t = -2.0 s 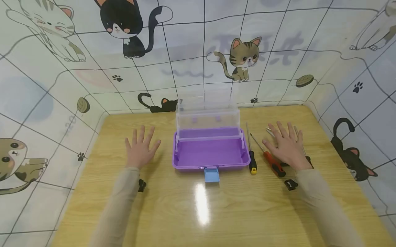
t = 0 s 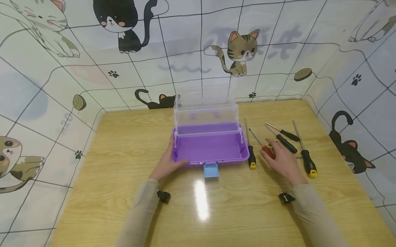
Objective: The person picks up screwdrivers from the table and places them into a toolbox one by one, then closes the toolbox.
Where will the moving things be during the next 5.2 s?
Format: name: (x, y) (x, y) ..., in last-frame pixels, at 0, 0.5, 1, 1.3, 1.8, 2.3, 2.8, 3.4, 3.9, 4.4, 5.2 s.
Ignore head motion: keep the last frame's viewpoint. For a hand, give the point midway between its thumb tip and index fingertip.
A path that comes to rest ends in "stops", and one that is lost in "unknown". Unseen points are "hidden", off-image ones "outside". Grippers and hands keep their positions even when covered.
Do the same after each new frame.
red and black screwdriver: (266, 150) (265, 149) (264, 148) (263, 146) (264, 140) (264, 139) (263, 136) (258, 136) (248, 137) (240, 139) (226, 142)
right hand: (267, 145) (269, 149) (270, 149) (271, 148) (271, 143) (271, 141) (271, 139) (266, 137) (256, 139) (247, 141) (234, 144)

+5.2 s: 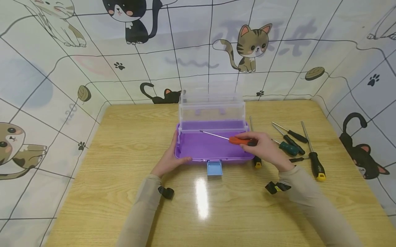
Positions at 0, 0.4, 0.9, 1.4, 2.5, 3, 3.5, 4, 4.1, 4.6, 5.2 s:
red and black screwdriver: (233, 140) (225, 145) (219, 149) (216, 152) (219, 155) stops
right hand: (240, 142) (233, 146) (227, 150) (224, 152) (225, 151) (234, 147) (251, 146) (258, 146) (259, 147) (262, 148) (260, 150)

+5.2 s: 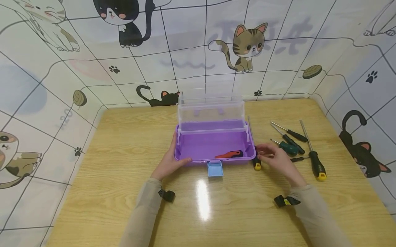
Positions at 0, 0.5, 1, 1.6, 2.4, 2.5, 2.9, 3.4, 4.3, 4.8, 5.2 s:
black and yellow screwdriver: (256, 150) (255, 148) (255, 147) (257, 143) (258, 143) (259, 142) (261, 140) (266, 138) (276, 134) (283, 131) (287, 129)
right hand: (259, 151) (259, 153) (256, 153) (262, 151) (264, 149) (264, 149) (267, 147) (271, 144) (283, 140) (292, 137) (296, 136)

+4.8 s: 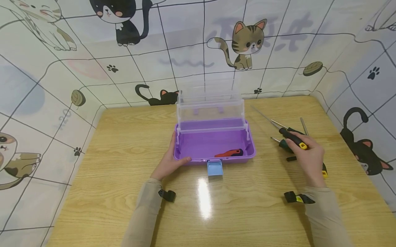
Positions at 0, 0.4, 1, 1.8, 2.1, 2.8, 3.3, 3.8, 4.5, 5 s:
black and yellow screwdriver: (282, 130) (286, 129) (288, 126) (274, 129) (270, 129) (255, 134) (249, 136) (237, 140) (226, 143) (222, 145)
right hand: (292, 135) (296, 134) (299, 131) (287, 133) (282, 133) (268, 134) (260, 135) (248, 139) (236, 142) (232, 144)

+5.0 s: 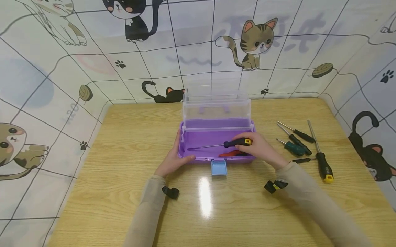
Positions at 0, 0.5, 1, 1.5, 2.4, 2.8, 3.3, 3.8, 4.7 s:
black and yellow screwdriver: (227, 144) (225, 145) (226, 152) stops
right hand: (237, 144) (235, 145) (238, 144) (248, 143) (272, 142) (282, 143) (297, 145) (313, 148) (329, 153)

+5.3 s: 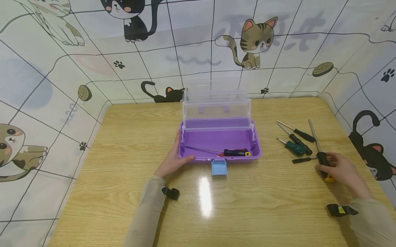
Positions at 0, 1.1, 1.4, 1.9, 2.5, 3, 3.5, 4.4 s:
large black and yellow screwdriver: (321, 155) (328, 154) (332, 152) (330, 150) (322, 149) (310, 148) (299, 147) (272, 149)
right hand: (325, 159) (333, 154) (335, 152) (330, 149) (321, 147) (308, 144) (296, 144) (275, 149)

